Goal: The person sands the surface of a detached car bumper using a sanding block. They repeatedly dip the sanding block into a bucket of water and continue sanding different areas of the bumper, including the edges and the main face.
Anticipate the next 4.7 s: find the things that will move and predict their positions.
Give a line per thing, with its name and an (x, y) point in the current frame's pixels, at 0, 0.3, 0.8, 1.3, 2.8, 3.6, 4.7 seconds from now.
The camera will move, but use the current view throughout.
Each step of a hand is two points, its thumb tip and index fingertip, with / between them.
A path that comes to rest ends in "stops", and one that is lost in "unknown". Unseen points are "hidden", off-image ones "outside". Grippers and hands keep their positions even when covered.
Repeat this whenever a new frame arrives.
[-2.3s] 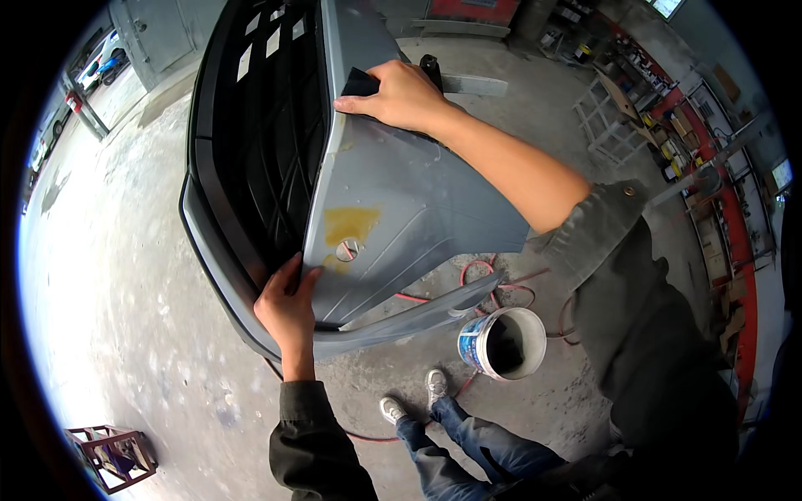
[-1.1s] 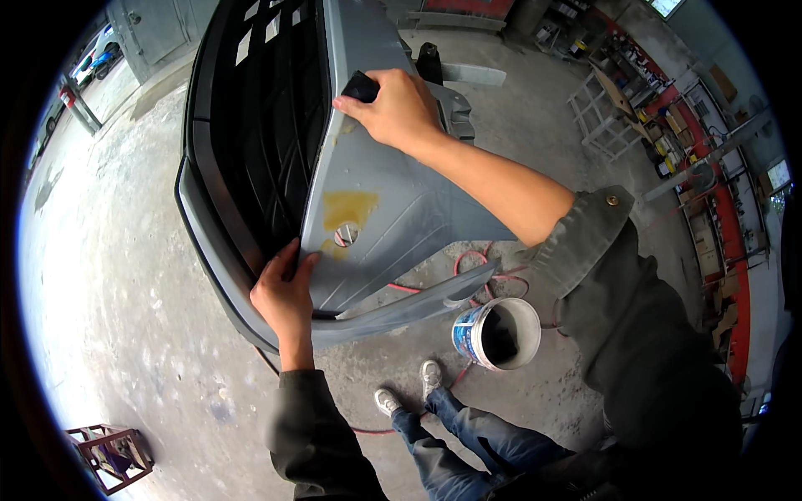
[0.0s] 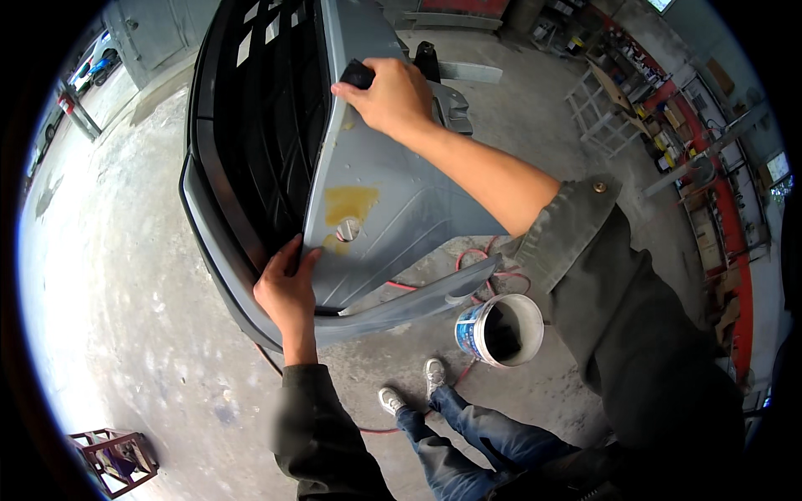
black sandpaper sheet: (358, 76) (350, 82) (349, 136) (397, 234) (341, 181) (323, 189) (326, 203)
left hand: (314, 254)/(294, 239) (313, 255)/(292, 240) (304, 258)/(284, 243) (324, 142)/(322, 97) (264, 279)/(234, 247) (220, 177)/(186, 143) (212, 180)/(183, 147)
right hand: (333, 91)/(362, 87) (327, 101)/(353, 94) (328, 156)/(352, 149) (416, 193)/(419, 247) (352, 197)/(344, 144) (334, 207)/(336, 145) (333, 214)/(330, 168)

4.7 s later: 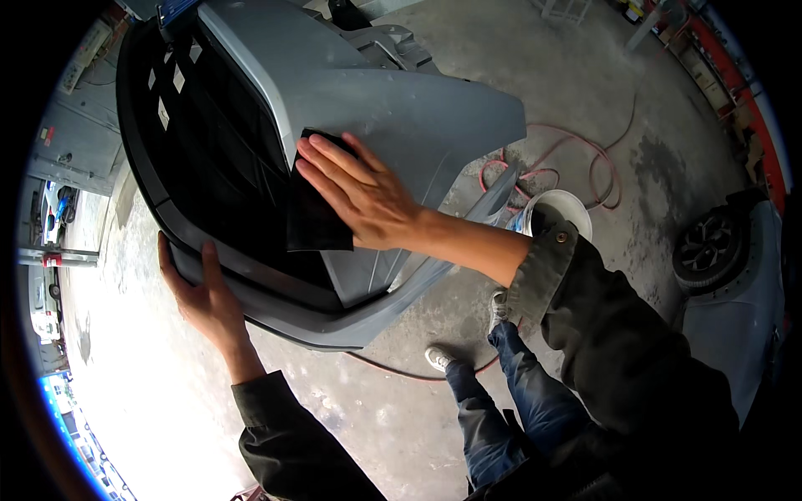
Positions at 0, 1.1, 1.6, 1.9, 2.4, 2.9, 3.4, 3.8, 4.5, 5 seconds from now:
black sandpaper sheet: (321, 198) (325, 171) (331, 201) (304, 157) (359, 122) (334, 105) (331, 191) (335, 192) (435, 251) (370, 166)
left hand: (203, 243)/(161, 232) (201, 243)/(159, 232) (207, 240)/(166, 228) (211, 236)/(169, 224) (217, 234)/(172, 222) (214, 229)/(168, 220) (211, 237)/(168, 226) (210, 237)/(168, 227) (198, 239)/(161, 231) (208, 247)/(167, 236)
right hand: (334, 203)/(307, 163) (347, 169)/(290, 155) (341, 189)/(297, 170) (342, 159)/(285, 133) (328, 119)/(345, 123) (298, 126)/(328, 120) (319, 204)/(335, 188) (320, 226)/(340, 210) (438, 225)/(435, 250) (386, 183)/(380, 130)

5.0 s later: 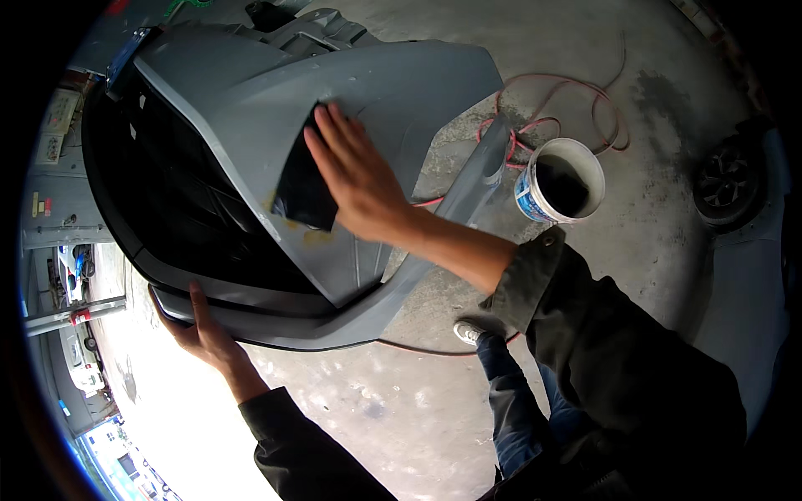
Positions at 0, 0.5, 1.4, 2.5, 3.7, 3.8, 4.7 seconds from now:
black sandpaper sheet: (309, 175) (294, 244) (306, 237) (312, 263) (341, 160) (321, 214) (299, 253)
right hand: (334, 187)/(307, 137) (305, 248)/(273, 196) (318, 240)/(284, 196) (338, 262)/(304, 217) (351, 192)/(337, 136) (337, 233)/(314, 187) (301, 249)/(263, 212)

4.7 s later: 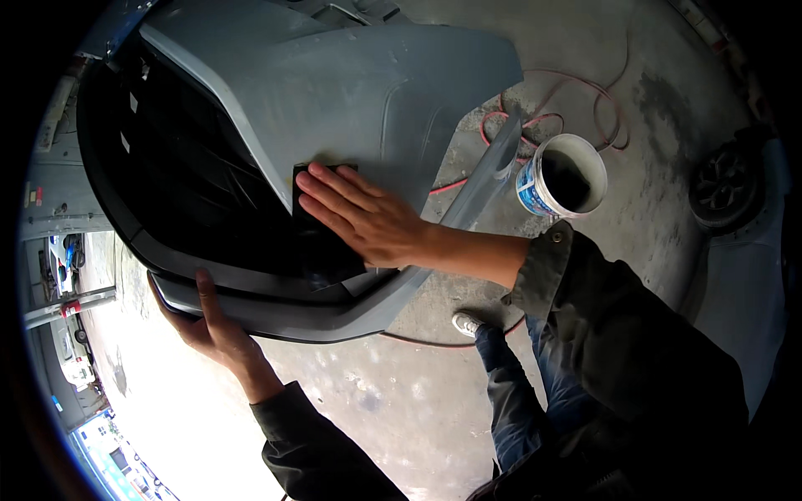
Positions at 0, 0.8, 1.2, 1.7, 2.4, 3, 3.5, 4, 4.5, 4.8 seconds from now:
black sandpaper sheet: (326, 228) (265, 177) (313, 233) (428, 202) (360, 225) (343, 193) (356, 224) (372, 125) (378, 147) (399, 120)
left hand: (198, 274)/(156, 269) (197, 276)/(157, 271) (195, 274)/(155, 271) (194, 276)/(159, 274) (202, 270)/(159, 272) (198, 276)/(157, 279) (200, 274)/(162, 276) (386, 279)/(353, 283) (423, 218)/(401, 215) (426, 219)/(407, 218)
right hand: (325, 224)/(289, 181) (266, 215)/(248, 143) (323, 265)/(291, 208) (400, 227)/(380, 172) (360, 202)/(316, 214) (337, 168)/(293, 183) (348, 200)/(311, 213) (387, 96)/(340, 123) (383, 135)/(345, 162) (402, 114)/(361, 141)

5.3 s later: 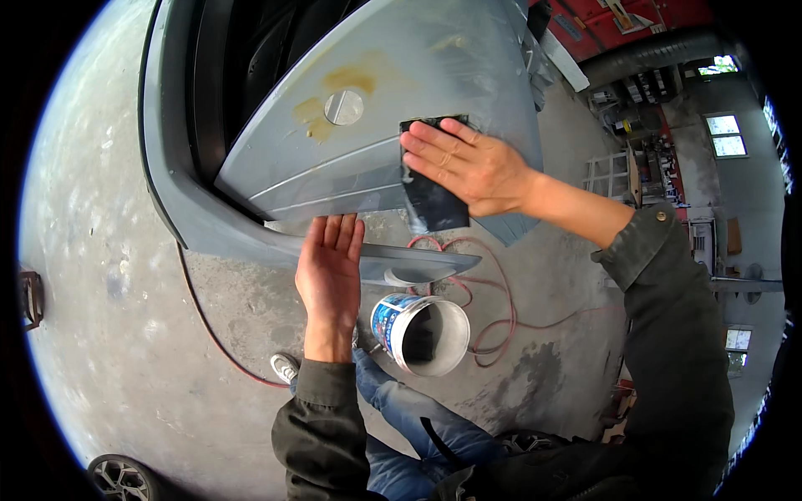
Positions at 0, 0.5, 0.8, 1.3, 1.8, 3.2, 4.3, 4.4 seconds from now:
black sandpaper sheet: (435, 175) (406, 193) (452, 179) (460, 185) (421, 169) (360, 121) (341, 142) (329, 158)
left hand: (309, 225)/(332, 207) (270, 228)/(334, 204) (262, 231)/(330, 207) (263, 228)/(331, 207) (276, 231)/(336, 202) stops
right hand: (441, 180)/(400, 152) (418, 199)/(378, 168) (451, 186)/(413, 153) (460, 191)/(431, 155) (431, 177)/(383, 142) (389, 127)/(333, 90) (350, 169)/(310, 121) (348, 176)/(308, 131)

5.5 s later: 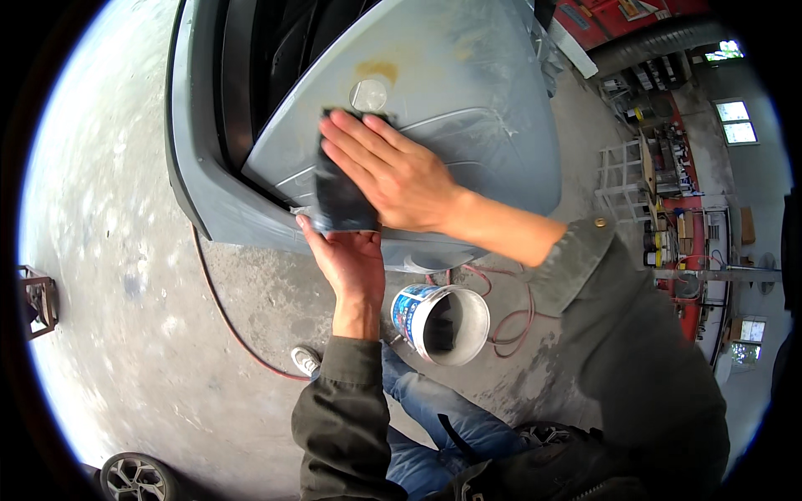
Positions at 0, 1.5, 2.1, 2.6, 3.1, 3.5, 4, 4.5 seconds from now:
black sandpaper sheet: (348, 174) (302, 186) (338, 159) (374, 183) (443, 152) (435, 120) (357, 142) (323, 169)
left hand: (298, 218)/(346, 189) (301, 228)/(371, 190) (292, 234)/(361, 191) (290, 233)/(359, 193) (290, 223)/(357, 197) (292, 222)/(352, 200) (312, 212)/(353, 203) (294, 221)/(356, 198)
right hand: (362, 184)/(334, 139) (319, 187)/(272, 171) (349, 168)/(300, 151) (391, 182)/(346, 164) (450, 157)/(419, 120) (444, 129)/(418, 83) (375, 145)/(329, 106) (336, 166)/(287, 146)

